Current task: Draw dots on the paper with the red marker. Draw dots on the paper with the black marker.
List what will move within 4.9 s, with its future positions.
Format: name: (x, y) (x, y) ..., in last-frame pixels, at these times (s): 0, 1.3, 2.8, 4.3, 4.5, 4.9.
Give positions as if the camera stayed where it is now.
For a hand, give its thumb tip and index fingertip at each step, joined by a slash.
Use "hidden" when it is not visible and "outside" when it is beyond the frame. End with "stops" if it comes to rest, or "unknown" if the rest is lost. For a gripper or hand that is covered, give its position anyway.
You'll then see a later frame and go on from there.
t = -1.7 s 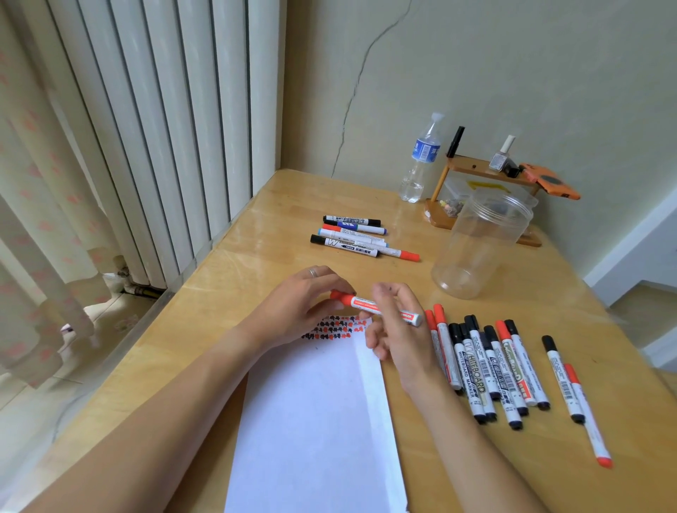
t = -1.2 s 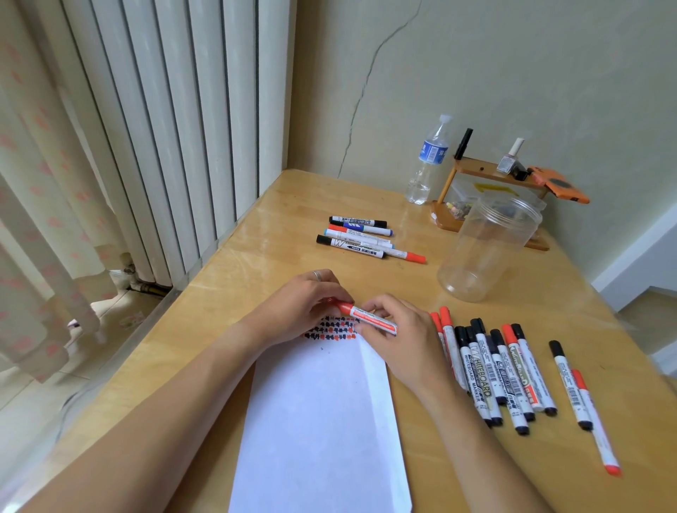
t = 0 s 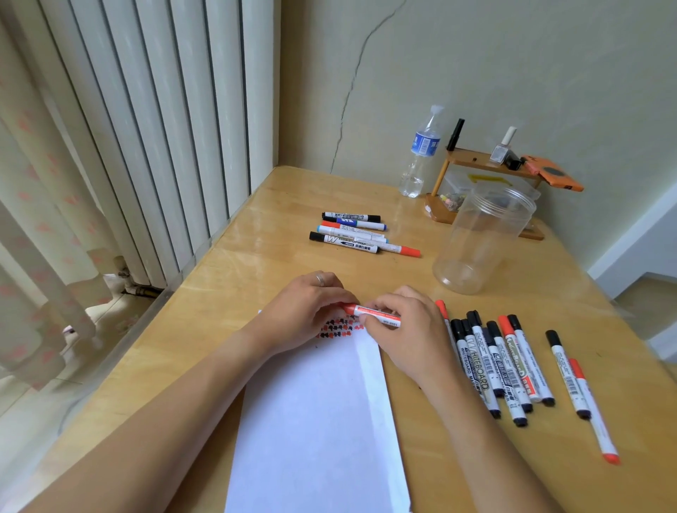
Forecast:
red whiteboard marker: (372, 314) hidden (396, 322) stops
black whiteboard marker: (344, 242) (344, 242) (339, 237) (357, 306) (371, 294) (372, 292)
black marker cap: (316, 236) (316, 236) (329, 223) hidden hidden (325, 285)
left hand: (345, 307)/(357, 300) (339, 307)/(338, 280) (333, 298)/(332, 277) (343, 281)/(339, 291) (331, 271)/(327, 277) (327, 293)/(332, 282)
right hand: (364, 313)/(368, 316) (397, 321)/(387, 294) (352, 253)/(352, 242) (343, 298)/(355, 304) (358, 290)/(373, 305) (363, 301)/(355, 276)

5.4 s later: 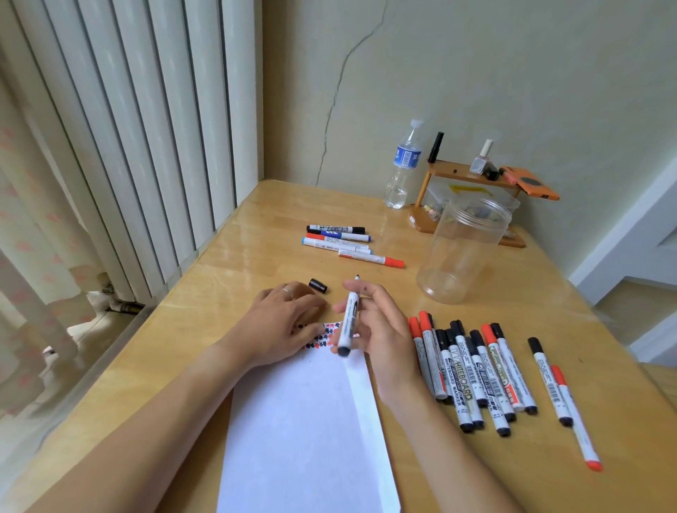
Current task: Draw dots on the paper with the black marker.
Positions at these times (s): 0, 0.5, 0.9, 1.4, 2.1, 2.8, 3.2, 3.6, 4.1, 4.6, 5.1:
black whiteboard marker: (349, 319) (365, 325) (371, 328) (374, 332) (329, 377) (365, 333) (365, 329) (331, 368) (367, 332) (369, 322) (368, 322)
black marker cap: (318, 286) (350, 263) stops
white paper with red and black dots: (305, 419) (305, 419) (305, 419) (305, 419) (289, 418) (295, 423) (295, 423) (293, 421) (283, 424) stops
left hand: (321, 325)/(324, 303) (319, 326)/(329, 301) (312, 318)/(331, 299) (316, 318)/(329, 295) (309, 318)/(307, 281) (305, 322)/(305, 283) (317, 328)/(306, 283) stops
right hand: (360, 314)/(343, 289) (344, 307)/(340, 305) (343, 322)/(348, 325) (341, 316)/(347, 317) (292, 388)/(314, 347) (335, 319)/(339, 312) (343, 313)/(340, 308) (295, 386)/(315, 342) (337, 301)/(331, 312) (330, 330)/(343, 335) (330, 332)/(343, 336)

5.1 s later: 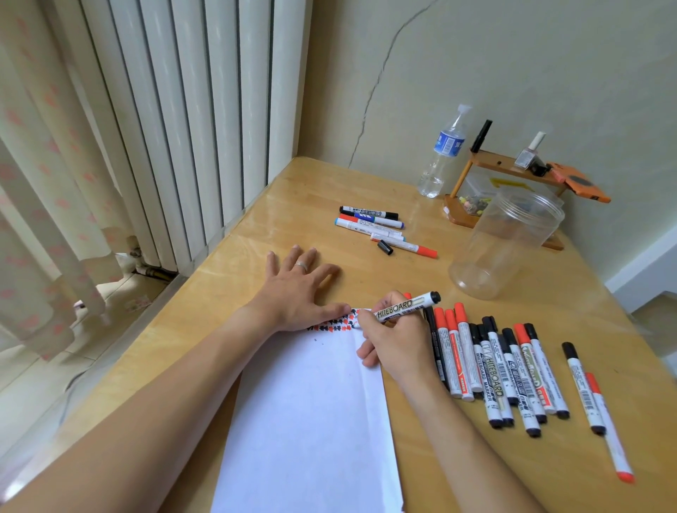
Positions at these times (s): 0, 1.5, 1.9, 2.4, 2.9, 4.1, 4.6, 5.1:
black whiteboard marker: (402, 308) (403, 307) (410, 307) (394, 309) (385, 309) (356, 305) (368, 303) (364, 302)
black marker cap: (385, 248) (385, 248) (385, 248) (385, 248) (386, 250) (326, 273) (331, 270) (321, 278)
left hand: (349, 307)/(337, 268) (349, 308)/(337, 269) (341, 283)/(338, 268) (347, 266)/(352, 261) (380, 247)/(389, 244) (320, 267)/(321, 263) (326, 264)/(328, 260) (322, 288)/(332, 275)
right hand: (362, 314)/(375, 320) (364, 315)/(377, 320) (371, 308)/(379, 315) (374, 305)/(368, 293) (382, 313)/(379, 272) (356, 309)/(353, 300) (366, 304)/(363, 298) (367, 305)/(362, 299)

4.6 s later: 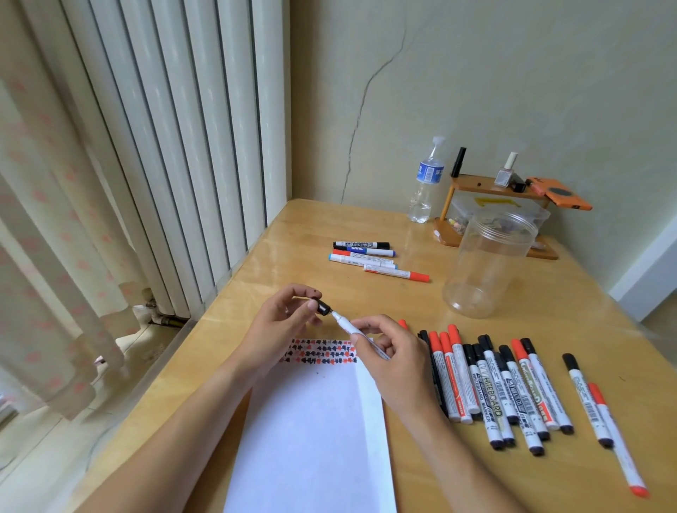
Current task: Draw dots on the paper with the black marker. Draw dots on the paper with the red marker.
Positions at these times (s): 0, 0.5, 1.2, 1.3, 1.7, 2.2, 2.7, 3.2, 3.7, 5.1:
black whiteboard marker: (359, 334) (354, 334) (353, 342) (352, 347) (352, 353) (358, 355) (358, 350) (461, 323) (456, 328) hidden
black marker cap: (322, 307) (314, 315) (319, 321) (320, 324) (325, 340) (328, 337) (331, 334) (456, 310) (452, 314) hidden
left hand: (316, 302)/(318, 297) (316, 324)/(323, 311) (336, 323)/(338, 323) (337, 319)/(339, 334) (349, 343)/(332, 349) (344, 334)/(335, 350) (350, 336)/(348, 318) (359, 355)/(371, 337) (373, 349)/(382, 334) (334, 334)/(344, 312)
right hand: (357, 336)/(353, 331) (357, 336)/(352, 331) (344, 344)/(346, 339) (338, 351)/(347, 345) (339, 353)/(355, 356) (339, 350)/(352, 355) (356, 352)/(362, 354) (461, 322)/(469, 321) (454, 329)/(466, 321) (403, 292)/(398, 280)

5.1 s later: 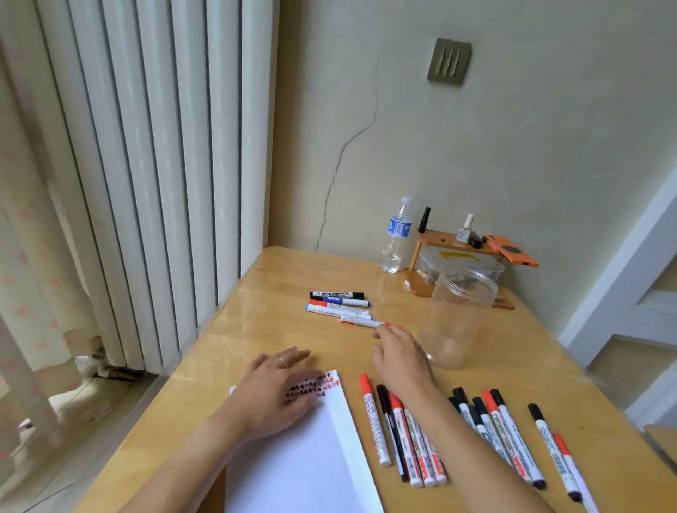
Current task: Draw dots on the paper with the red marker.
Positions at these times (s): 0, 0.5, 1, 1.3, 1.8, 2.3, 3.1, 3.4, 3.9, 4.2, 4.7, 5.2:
red whiteboard marker: (368, 323) (365, 331) (342, 381) (340, 394) (340, 401) (339, 406) (350, 382) (351, 401) (359, 389) (369, 402) (315, 443) (369, 400)
red marker cap: (387, 325) (366, 333) (338, 343) (327, 370) (326, 393) (324, 381) (320, 364) (314, 373) stops
white paper with red and black dots: (297, 463) (297, 463) (297, 463) (297, 463) (297, 463) (297, 463) (297, 463) (297, 463) (297, 463) (297, 463) (300, 501) (295, 504)
left hand: (316, 391)/(324, 366) (340, 409)/(349, 379) (316, 395)/(326, 371) (315, 399)/(326, 371) (330, 388)/(324, 401) (329, 384)/(318, 400) (321, 367)/(319, 361) (317, 372)/(318, 360) (325, 421)/(332, 385) (319, 415)/(330, 378) (307, 388)/(321, 374) (314, 398)/(324, 369)
right hand: (381, 344)/(375, 331) (380, 331)/(376, 326) (345, 373)/(334, 367) (341, 397)/(335, 375) (330, 400)/(336, 399) (324, 401)/(330, 398) (349, 385)/(343, 374) (348, 384)/(337, 379) (345, 387)/(349, 366) (346, 379)/(346, 382) (280, 453)/(307, 397) (348, 378)/(339, 373)

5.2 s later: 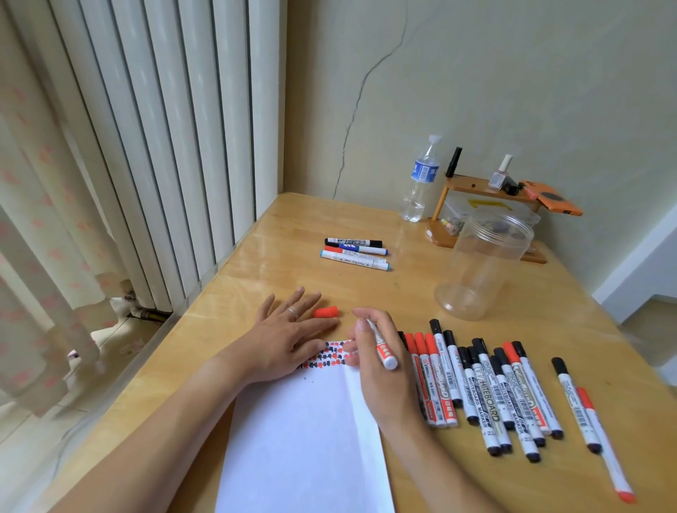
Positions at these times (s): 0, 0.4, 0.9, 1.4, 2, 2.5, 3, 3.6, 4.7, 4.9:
red whiteboard marker: (381, 344) (380, 350) (377, 354) (325, 389) (337, 383) (382, 361) (394, 354) (401, 351) (388, 355) (390, 355)
white paper with red and black dots: (304, 433) (304, 433) (304, 433) (304, 449) (302, 466) (298, 475) stops
left hand: (324, 340)/(336, 314) (322, 342)/(335, 313) (314, 349)/(328, 319) (313, 340)/(326, 315) (306, 371)/(321, 340) (300, 393)/(315, 354) stops
right hand: (360, 320)/(351, 317) (344, 342)/(353, 349) (344, 341)/(355, 352) (305, 374)/(319, 352) (322, 368)/(333, 354) (342, 356)/(350, 364) (359, 356)/(373, 371) (370, 361)/(380, 370) (353, 359)/(366, 372) (354, 360)/(367, 374)

